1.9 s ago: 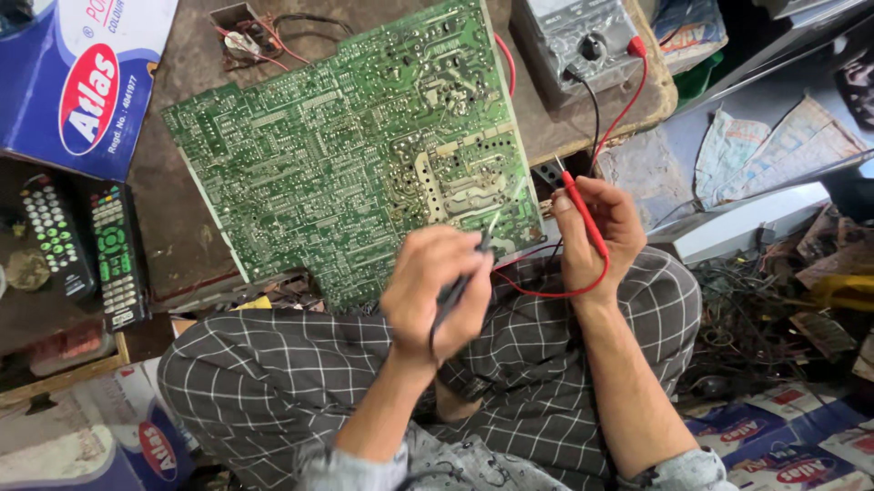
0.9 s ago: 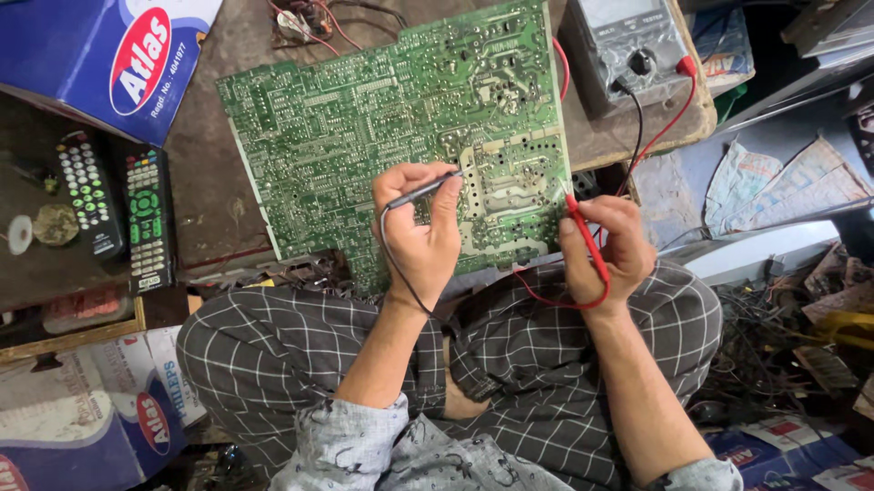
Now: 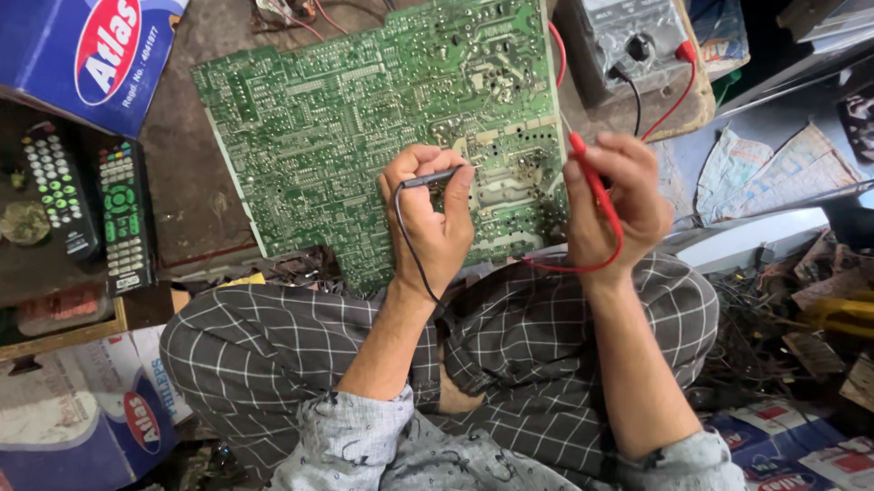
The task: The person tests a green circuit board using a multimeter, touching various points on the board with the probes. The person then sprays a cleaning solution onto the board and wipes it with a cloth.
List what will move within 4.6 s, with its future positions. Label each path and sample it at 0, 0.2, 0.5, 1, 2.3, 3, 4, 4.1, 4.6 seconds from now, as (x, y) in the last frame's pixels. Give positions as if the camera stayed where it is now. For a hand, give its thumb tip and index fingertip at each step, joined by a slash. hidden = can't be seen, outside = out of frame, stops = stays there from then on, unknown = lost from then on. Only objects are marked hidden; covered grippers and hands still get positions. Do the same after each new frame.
black multimeter probe: (430, 177) (431, 179) (431, 176) (433, 170) (431, 163) (434, 158) (443, 152) (442, 152) (464, 160)
red multimeter probe: (594, 181) (572, 189) (554, 213) (546, 206) (547, 205) (549, 199) (534, 210) (535, 210) (556, 215)
left hand: (471, 171)/(447, 158) (469, 175)/(450, 161) (469, 172)/(448, 155) (471, 168)/(459, 153) (471, 162)/(456, 152) (473, 156)/(461, 143) (483, 156)/(471, 146) (484, 155)/(472, 146) (503, 165)/(492, 155)
right hand: (573, 170)/(591, 162) (549, 173)/(563, 164) (529, 197)/(541, 192) (523, 188)/(530, 182) (522, 185)/(534, 185) (525, 179)/(537, 180) (512, 193)/(520, 192) (512, 194)/(520, 191) (528, 198)/(539, 196)

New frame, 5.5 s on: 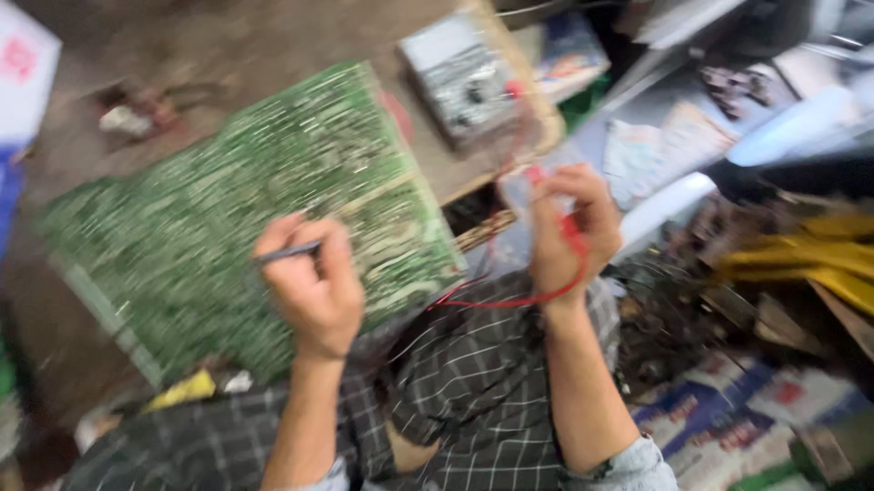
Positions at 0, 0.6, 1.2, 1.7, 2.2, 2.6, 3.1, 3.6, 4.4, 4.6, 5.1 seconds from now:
black multimeter probe: (289, 251) (287, 254) (299, 245) (283, 261) (279, 258) (301, 245) (299, 242) (299, 242) (313, 236) stops
red multimeter probe: (557, 211) (707, 119) (438, 265) (424, 272) (412, 271) stops
left hand: (337, 236)/(298, 221) (340, 241)/(330, 232) (333, 237)/(314, 226) (321, 255)/(290, 243) (319, 241)/(281, 230) (333, 240)/(314, 234) (334, 234)/(309, 222) (334, 235)/(313, 228) (353, 232)/(331, 226) (351, 230)/(330, 230) (356, 231)/(334, 234)
right hand: (540, 188)/(553, 186) (672, 102)/(689, 99) (414, 252)/(416, 249) (404, 260)/(403, 254) (388, 260)/(390, 246) (393, 254)/(400, 241) (386, 256)/(386, 248) (385, 251)/(385, 246) (391, 257)/(393, 252) stops

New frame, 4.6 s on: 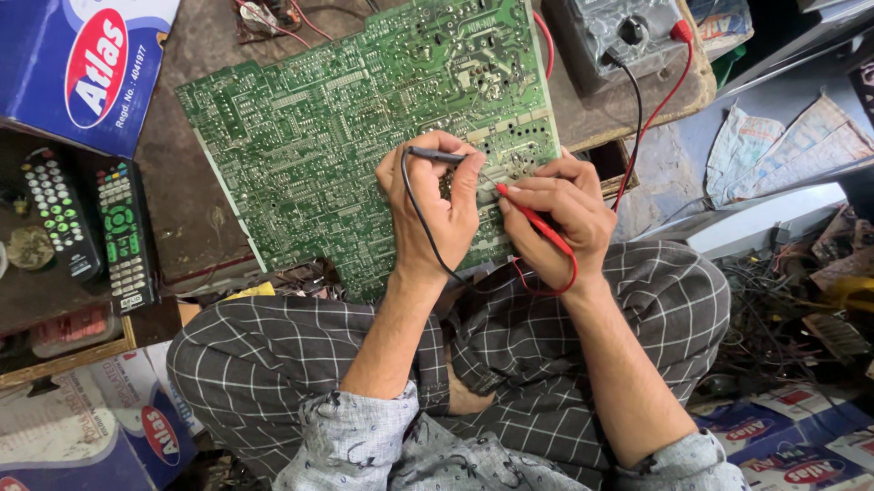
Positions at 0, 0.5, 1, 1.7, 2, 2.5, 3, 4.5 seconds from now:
green circuit board: (376, 140) (376, 140) (376, 140) (375, 144) (365, 142) (358, 150) (353, 151) (350, 151)
black multimeter probe: (438, 154) (444, 158) (447, 158) (305, 299) (272, 316) (269, 303) (276, 286) (274, 289)
red multimeter probe: (534, 218) (536, 217) (537, 218) (609, 269) (599, 269) (650, 222) hidden (625, 80)
left hand: (479, 158)/(459, 153) (486, 159)/(465, 157) (489, 156)/(468, 153) (335, 276)/(320, 270) (295, 291)/(273, 287) (290, 282)/(274, 276) (303, 259)/(285, 260) (301, 263)/(286, 261)
right hand: (506, 200)/(511, 192) (504, 198)/(512, 191) (507, 199)/(515, 190) (569, 256)/(593, 229) (560, 262)/(580, 237) (634, 174)/(623, 160) (516, 1)/(520, 15) (579, 54)/(572, 34)

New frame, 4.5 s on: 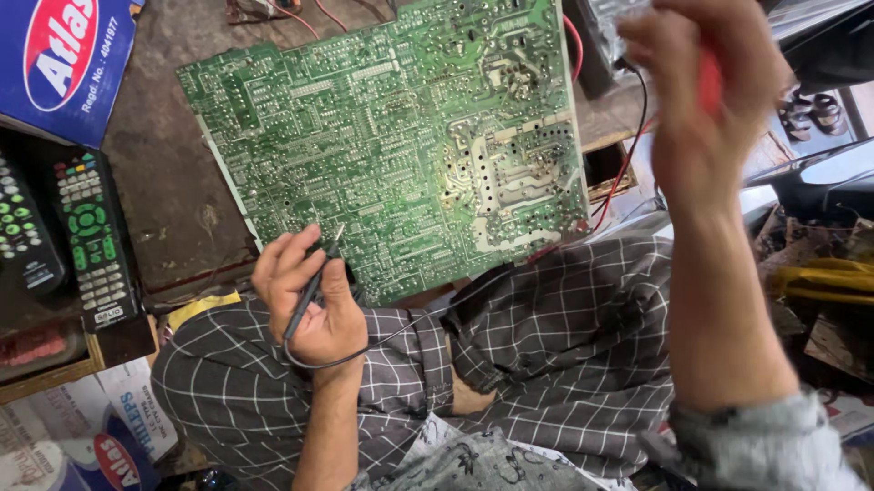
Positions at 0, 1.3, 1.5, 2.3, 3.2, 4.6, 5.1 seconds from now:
green circuit board: (389, 139) (448, 117) stops
black multimeter probe: (311, 286) (540, 236) (542, 232) (544, 233) (544, 241) (534, 227) (538, 225)
red multimeter probe: (707, 75) (605, 234) (603, 226) (593, 210) (592, 220) stops
left hand: (341, 257)/(322, 256) (554, 211)/(550, 214) (556, 212)/(556, 212) (556, 216)/(558, 209) (558, 222)/(559, 218) (549, 210)/(547, 205) (554, 206)/(553, 202)
right hand: (668, 48)/(650, 29) (584, 216)/(601, 210) (581, 208)/(596, 205) (568, 198)/(583, 187) (571, 208)/(582, 196) (567, 212)/(578, 209) (569, 211)/(581, 207)

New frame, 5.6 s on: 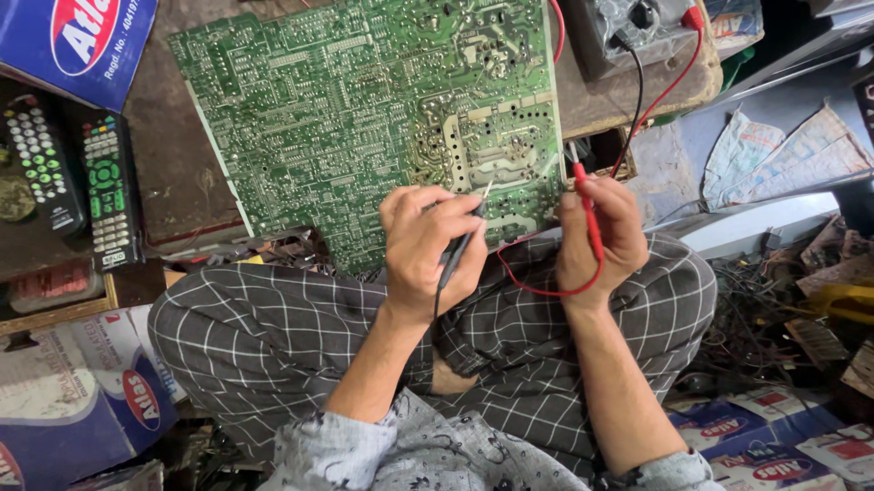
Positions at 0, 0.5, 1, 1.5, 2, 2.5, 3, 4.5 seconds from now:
green circuit board: (373, 109) (365, 114) (341, 111) (339, 110) stops
black multimeter probe: (462, 245) (293, 290) (214, 272) (204, 273) (411, 241) (402, 244) (244, 179) (286, 72)
red multimeter probe: (589, 209) (615, 252) (563, 264) (564, 259) (551, 282) (505, 252) (450, 218) (418, 155)
left hand: (481, 226)/(474, 222) (321, 257)/(299, 253) (237, 247)/(223, 239) (229, 248)/(217, 239) (416, 226)/(418, 194) (404, 240)/(405, 231) (284, 158)/(254, 131) (319, 62)/(299, 54)
right hand: (571, 197)/(586, 187) (577, 227)/(601, 213) (525, 248)/(548, 225) (532, 235)/(557, 210) (655, 299)/(535, 290) (572, 217)/(497, 236) (435, 196)/(443, 185) (407, 141)/(403, 128)

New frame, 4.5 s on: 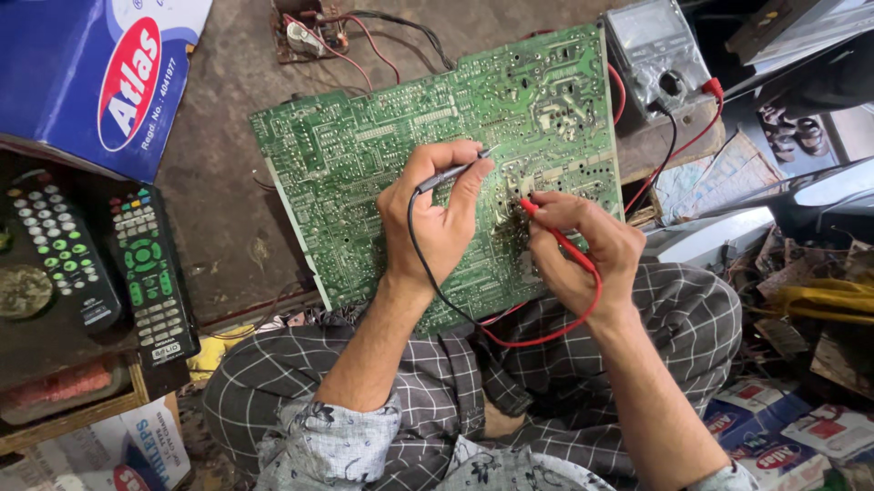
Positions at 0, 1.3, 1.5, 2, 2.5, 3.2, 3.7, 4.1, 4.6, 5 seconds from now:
red multimeter probe: (559, 236) (552, 237) (557, 251) (549, 248) (560, 252) (560, 280) (742, 399) (655, 350) (559, 297) (557, 265)
right hand: (542, 222)/(545, 213) (535, 218)/(541, 213) (530, 234)/(536, 227) (533, 232)/(540, 227) (538, 235)/(547, 230) (542, 264)/(544, 261) (728, 351)/(726, 338) outside (542, 287)/(550, 275) (540, 253)/(548, 240)

